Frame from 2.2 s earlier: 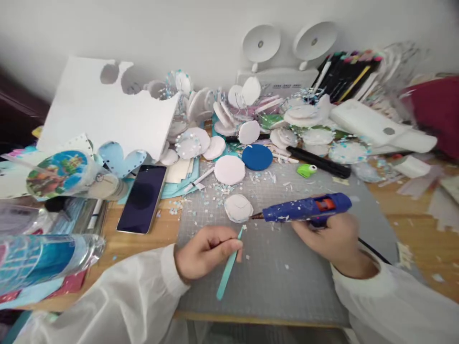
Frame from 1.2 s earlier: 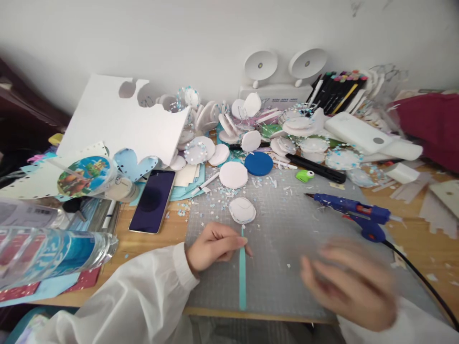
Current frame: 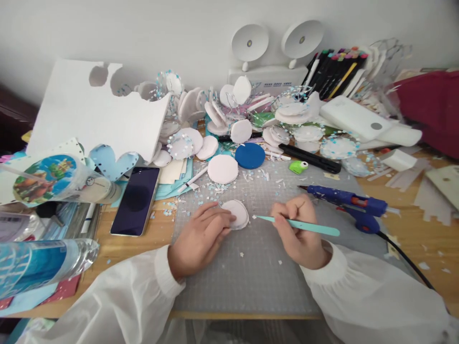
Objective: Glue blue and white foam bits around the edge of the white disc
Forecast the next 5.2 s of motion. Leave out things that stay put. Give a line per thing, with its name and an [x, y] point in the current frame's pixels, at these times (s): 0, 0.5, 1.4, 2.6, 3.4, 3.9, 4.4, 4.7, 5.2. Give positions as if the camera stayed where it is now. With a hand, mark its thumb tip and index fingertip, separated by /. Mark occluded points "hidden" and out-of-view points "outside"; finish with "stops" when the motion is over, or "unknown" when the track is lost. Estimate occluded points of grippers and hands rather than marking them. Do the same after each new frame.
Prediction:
teal tweezers: [298, 225] [280, 238] [295, 229] [282, 257] [290, 257] [289, 258] [320, 216] [314, 213] [306, 216]
white foam disc with wire ring: [235, 214] [235, 214] [234, 219] [227, 252] [232, 245] [232, 245] [222, 211] stops
tiny white foam bit: [254, 217] [246, 223] hidden hidden hidden hidden hidden hidden hidden
left hand: [227, 229]/[237, 227] [226, 228]/[237, 225] [216, 224]/[228, 223] [215, 224]/[216, 233] [228, 258]/[219, 234] [229, 257]/[220, 236] [218, 229]/[220, 218] [158, 190]/[129, 177] [160, 190]/[128, 176]
right hand: [278, 214]/[291, 222] [259, 233]/[268, 234] [272, 222]/[281, 223] [266, 266]/[259, 260] [270, 264]/[261, 257] [271, 266]/[263, 259] [302, 212]/[300, 214] [296, 211]/[292, 213] [292, 215]/[288, 215]

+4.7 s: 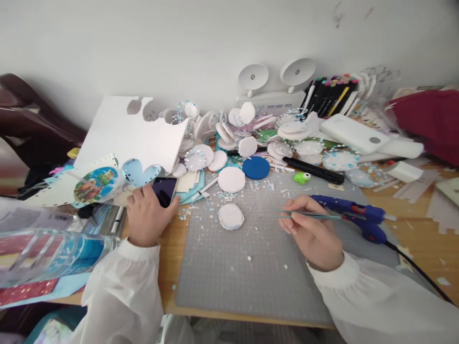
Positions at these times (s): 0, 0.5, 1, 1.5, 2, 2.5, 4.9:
teal tweezers: [311, 215] [305, 217] [298, 218] [294, 219] [293, 219] [294, 218] [289, 217]
left hand: [176, 196]/[154, 184] [178, 196]/[153, 183] [138, 205]/[153, 199] [142, 210]/[153, 198] [138, 227]/[149, 213] unknown
right hand: [295, 213]/[292, 215] [292, 216]/[289, 218] [285, 217]/[285, 219] [284, 218]/[283, 220] [284, 218]/[283, 220] [283, 217]/[282, 219] [279, 217]/[278, 218]

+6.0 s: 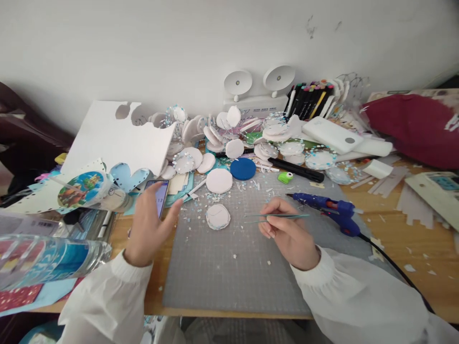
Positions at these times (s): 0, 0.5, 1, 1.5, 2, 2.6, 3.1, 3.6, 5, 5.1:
teal tweezers: [280, 216] [282, 209] [279, 208] [280, 200] [250, 198] [253, 197] [255, 195] [285, 207] [271, 221] [277, 209]
white foam disc with wire ring: [217, 217] [217, 217] [217, 217] [219, 227] [220, 229] [222, 228] [222, 228] [222, 217] [221, 213] [221, 213]
tiny pale foam bit: hidden hidden hidden hidden hidden hidden hidden [243, 203] [219, 236] hidden
left hand: [181, 201]/[165, 183] [230, 242]/[224, 200] [196, 206]/[190, 186] [216, 231]/[214, 206] [222, 250]/[218, 211] [223, 251]/[218, 211] [222, 255]/[219, 213] [224, 234]/[216, 202] [216, 238]/[218, 240] [211, 233]/[210, 242]
right hand: [270, 216]/[268, 217] [273, 209]/[274, 209] [270, 205]/[272, 207] [267, 196]/[266, 193] [239, 197]/[241, 199] [241, 197]/[245, 197] [242, 195]/[245, 197] [270, 205]/[281, 206] [258, 222]/[267, 221] [265, 210]/[274, 210]

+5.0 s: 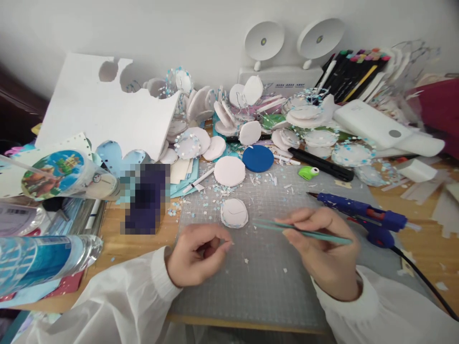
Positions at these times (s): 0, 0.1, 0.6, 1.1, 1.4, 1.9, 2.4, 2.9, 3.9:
teal tweezers: [305, 233] [312, 218] [309, 209] [267, 205] [244, 202] [248, 202] [305, 207] [286, 235] [280, 237]
white foam disc with wire ring: [234, 213] [234, 213] [234, 213] [250, 251] [256, 259] [256, 258] [233, 209] [232, 213] [232, 213]
tiny light blue foam bit: hidden hidden hidden hidden hidden hidden [256, 197] [240, 238] [236, 242]
left hand: [229, 245]/[231, 248] [223, 240]/[221, 250] [229, 238]/[229, 228] [240, 285]/[235, 273] [244, 294]/[234, 279] [245, 294]/[234, 278] [224, 227]/[224, 224] [226, 244]/[231, 235] [237, 246]/[233, 248]
right hand: [284, 232]/[301, 233] [293, 217]/[307, 218] [289, 205]/[302, 208] [251, 207]/[259, 206] [231, 206]/[238, 204] [233, 204]/[239, 206] [290, 206]/[303, 207] [274, 237]/[288, 237] [268, 240]/[282, 240]

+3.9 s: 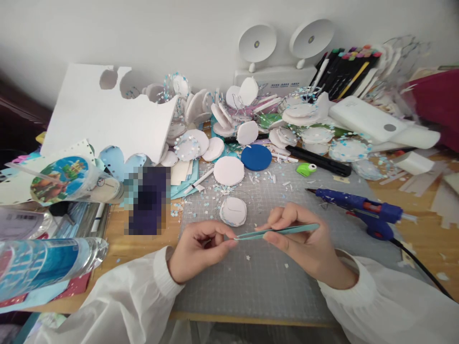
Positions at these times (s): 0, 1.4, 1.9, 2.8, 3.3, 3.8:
blue hot glue gun: [360, 205] [360, 205] [360, 205] [316, 204] [292, 223] [290, 221]
teal tweezers: [278, 231] [243, 255] [228, 296] [229, 279] [232, 279] [232, 282]
tiny light blue foam bit: [236, 238] [229, 230] [232, 239] [233, 237] [237, 241] [236, 241]
left hand: [238, 242]/[234, 244] [240, 248]/[240, 277] [241, 266]/[220, 273] [235, 260]/[213, 262] [237, 264]/[215, 266] [238, 266]/[214, 267]
right hand: [266, 234]/[280, 234] [256, 279]/[255, 291] unknown

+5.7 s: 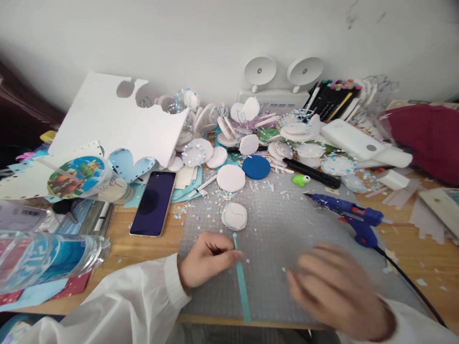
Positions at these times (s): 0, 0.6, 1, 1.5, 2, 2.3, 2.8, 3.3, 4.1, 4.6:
teal tweezers: [241, 278] [277, 282] [282, 235] [275, 238] [283, 244] [276, 234] [276, 242] [276, 243] [278, 232] [296, 221]
white foam disc with wire ring: [234, 216] [234, 216] [234, 216] [234, 216] [239, 216] [237, 215] [238, 214] [238, 214] [246, 241] [235, 219]
tiny light blue foam bit: [235, 234] [244, 227] [250, 224] [247, 224] hidden hidden hidden hidden hidden hidden
left hand: [247, 254]/[216, 266] [241, 257]/[243, 270] [234, 245]/[243, 231] [234, 242]/[242, 228] [230, 240]/[242, 228] [228, 237]/[239, 227] [231, 240]/[241, 226] [232, 234]/[235, 222] [239, 244]/[240, 234] [235, 234]/[233, 219]

